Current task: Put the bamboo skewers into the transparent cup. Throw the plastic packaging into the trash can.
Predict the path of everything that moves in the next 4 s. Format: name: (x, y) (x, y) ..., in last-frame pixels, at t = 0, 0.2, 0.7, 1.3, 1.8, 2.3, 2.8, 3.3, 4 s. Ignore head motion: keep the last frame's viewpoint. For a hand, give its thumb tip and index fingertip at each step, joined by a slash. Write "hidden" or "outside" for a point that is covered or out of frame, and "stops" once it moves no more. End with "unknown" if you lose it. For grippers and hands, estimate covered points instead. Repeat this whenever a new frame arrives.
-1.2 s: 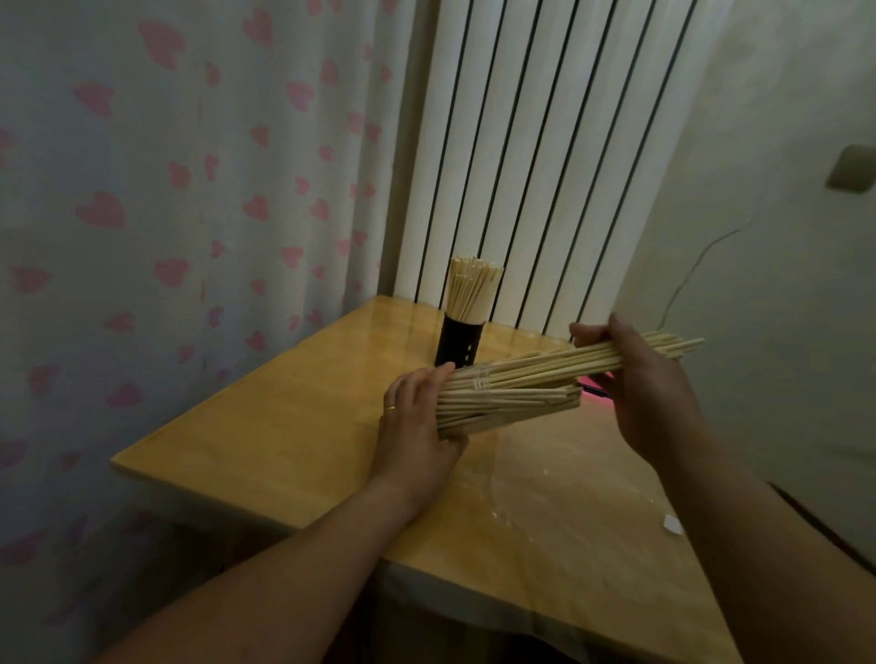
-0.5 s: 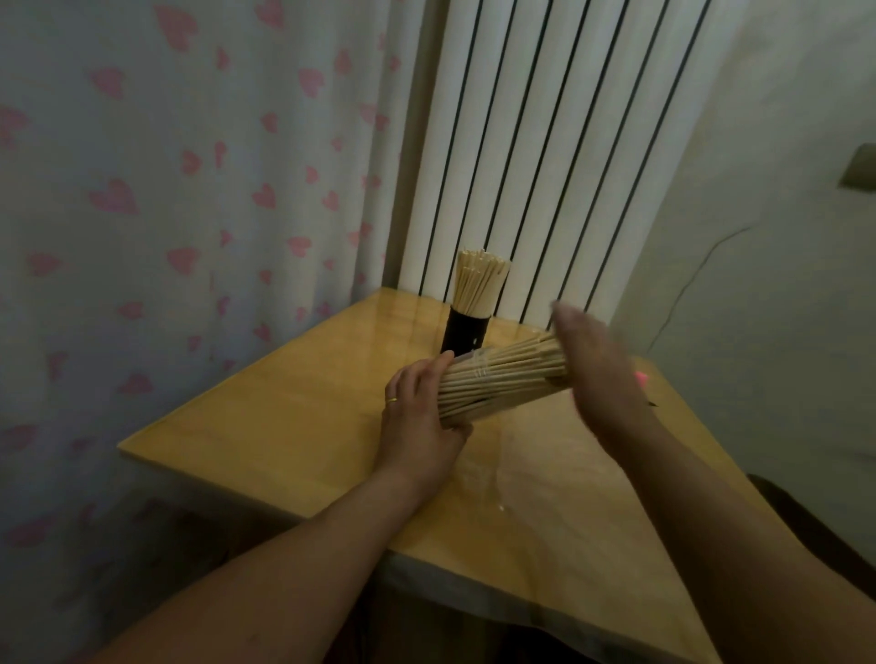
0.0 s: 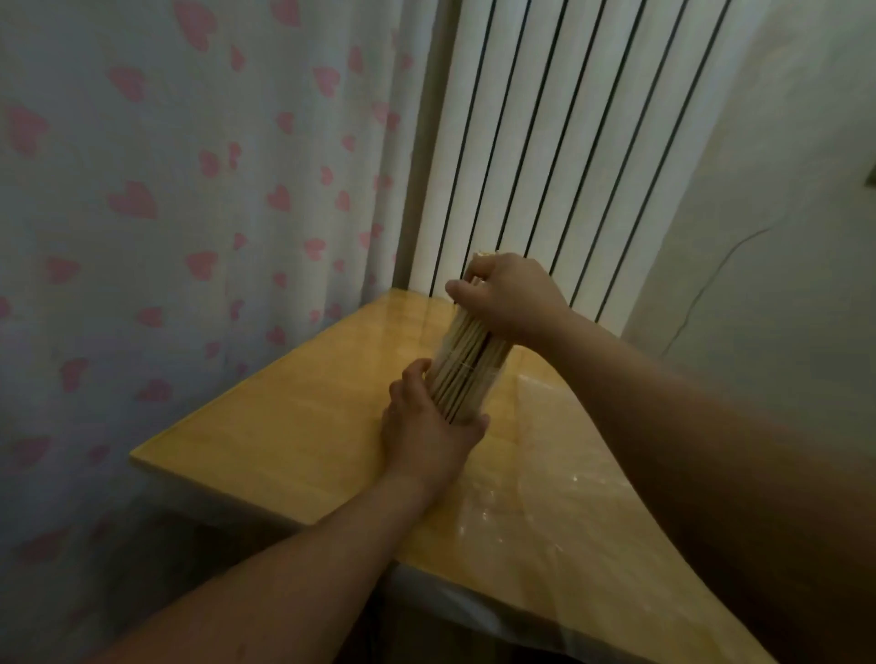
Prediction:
bunch of bamboo skewers: (469, 352) (447, 354) (456, 348) (432, 299) (431, 298) (431, 298) (431, 298) (431, 298) hidden
transparent cup: (453, 387) (441, 399) (449, 387) (428, 331) (424, 334) (426, 335) (426, 335) (426, 335) hidden
clear plastic packaging bag: (589, 500) (589, 500) (589, 500) (589, 500) (589, 500) (589, 500) (589, 500) (575, 485) outside
left hand: (488, 416)/(428, 358) (480, 402)/(428, 344) (488, 391)/(430, 335) (454, 328)/(413, 290) (447, 333)/(392, 288) (478, 396)/(429, 329) (550, 403)/(517, 428) (553, 430)/(529, 442) outside
right hand: (448, 278)/(462, 289) (410, 278)/(430, 295) (409, 261)/(450, 285) (405, 228)/(421, 251) (412, 203)/(432, 221) (582, 299)/(586, 327) (728, 443)/(717, 490) (684, 482)/(698, 501) outside

